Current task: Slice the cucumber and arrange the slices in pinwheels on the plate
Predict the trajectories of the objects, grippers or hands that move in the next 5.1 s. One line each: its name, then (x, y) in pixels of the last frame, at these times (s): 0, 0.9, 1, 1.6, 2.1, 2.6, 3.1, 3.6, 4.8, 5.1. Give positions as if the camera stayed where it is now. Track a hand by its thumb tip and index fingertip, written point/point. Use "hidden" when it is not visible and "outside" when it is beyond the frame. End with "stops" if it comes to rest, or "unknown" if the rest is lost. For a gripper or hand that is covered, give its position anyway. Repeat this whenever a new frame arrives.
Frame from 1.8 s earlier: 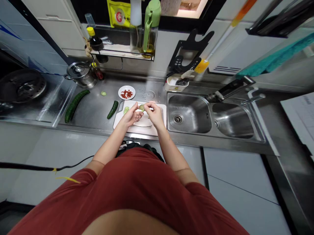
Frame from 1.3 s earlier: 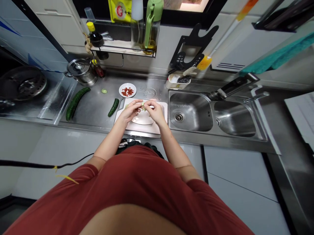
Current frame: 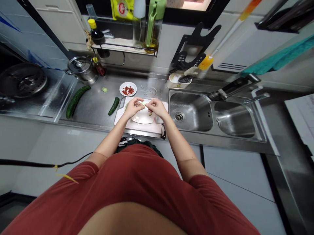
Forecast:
thin cucumber slice: (145, 103) (149, 110) stops
left hand: (145, 107)/(143, 101) (148, 111)/(148, 108) (148, 112)/(148, 109) (148, 111)/(148, 110) (148, 113)/(150, 113) stops
right hand: (145, 104)/(149, 106) (153, 109)/(152, 110) (153, 109)/(152, 110) (152, 110)/(153, 109) (153, 110)/(153, 109) (153, 110)/(154, 108) (154, 110)/(154, 109) (157, 109)/(157, 108) (157, 110)/(157, 111) (156, 111)/(157, 112)

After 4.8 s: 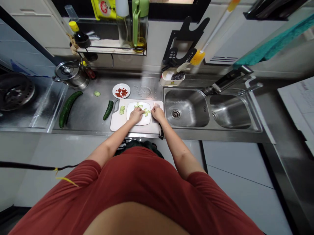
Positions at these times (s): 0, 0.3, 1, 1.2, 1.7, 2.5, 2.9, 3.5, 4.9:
right hand: (152, 110)/(152, 111) (151, 111)/(152, 112) (151, 111)/(152, 112) (152, 111)/(152, 112) (152, 111)/(152, 112) (153, 113)/(153, 114) (151, 115)/(151, 115) (147, 116)/(148, 114) (147, 115)/(150, 115)

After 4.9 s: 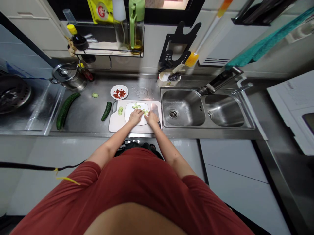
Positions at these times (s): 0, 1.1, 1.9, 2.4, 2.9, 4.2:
thin cucumber slice: hidden hidden hidden (120, 112) (120, 113) (135, 106)
left hand: (141, 115)/(145, 113) (142, 116)/(145, 114) (128, 113)/(129, 109) (119, 115)/(118, 112) (119, 114)/(118, 113) (136, 108)/(134, 103)
right hand: (145, 116)/(148, 115) (146, 116)/(148, 116) (149, 117)/(150, 117) (149, 119)/(150, 119) (149, 119)/(150, 119) (137, 105)/(137, 107)

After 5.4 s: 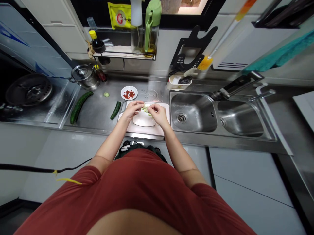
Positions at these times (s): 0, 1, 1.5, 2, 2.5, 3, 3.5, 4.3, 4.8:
thin cucumber slice: (145, 108) (146, 116) (145, 120) stops
left hand: (144, 105)/(144, 103) (145, 111)/(144, 107) (145, 118)/(144, 115) (143, 118)/(145, 116) (142, 120)/(144, 119) stops
right hand: (148, 107)/(149, 110) (147, 116)/(147, 117) (146, 122)/(146, 123) (146, 122)/(146, 123) (145, 124)/(144, 122) (145, 124)/(144, 122) (145, 124)/(144, 122) (145, 124)/(144, 123) (146, 124)/(146, 120)

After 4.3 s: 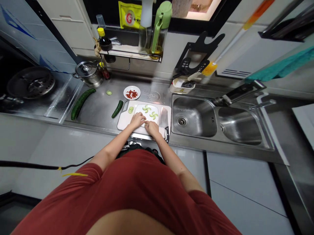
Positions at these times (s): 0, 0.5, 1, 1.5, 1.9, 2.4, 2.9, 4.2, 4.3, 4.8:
thin cucumber slice: hidden hidden (131, 110) (131, 110) (131, 110) (134, 107) (144, 104) stops
left hand: (145, 121)/(146, 120) (144, 121)/(146, 120) (132, 115)/(132, 113) (131, 112)/(129, 111) (130, 112)/(130, 110) (135, 108)/(133, 106) (144, 104)/(141, 101) (144, 99)/(148, 107) (146, 99)/(148, 105) (146, 106)/(144, 99)
right hand: (146, 125)/(145, 123) (147, 124)/(147, 121) (155, 124)/(155, 121) (157, 126)/(156, 124) (157, 126)/(156, 124) (156, 125)/(155, 123) (155, 110)/(154, 109) (150, 103)/(149, 105) stops

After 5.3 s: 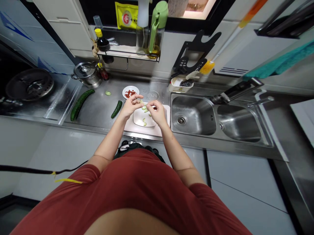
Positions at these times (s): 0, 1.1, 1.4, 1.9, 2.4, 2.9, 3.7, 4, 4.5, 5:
thin cucumber slice: (144, 104) (146, 114) (145, 119) stops
left hand: (145, 105)/(143, 98) (144, 115)/(142, 113) (143, 121)/(143, 120) (142, 122)/(142, 121) (141, 123)/(144, 123) stops
right hand: (148, 105)/(148, 108) (148, 113)/(147, 113) (147, 118)/(147, 119) (147, 120)/(147, 121) (146, 120)/(147, 120) (149, 120)/(149, 121) (148, 121)/(147, 121) (148, 121)/(147, 121) stops

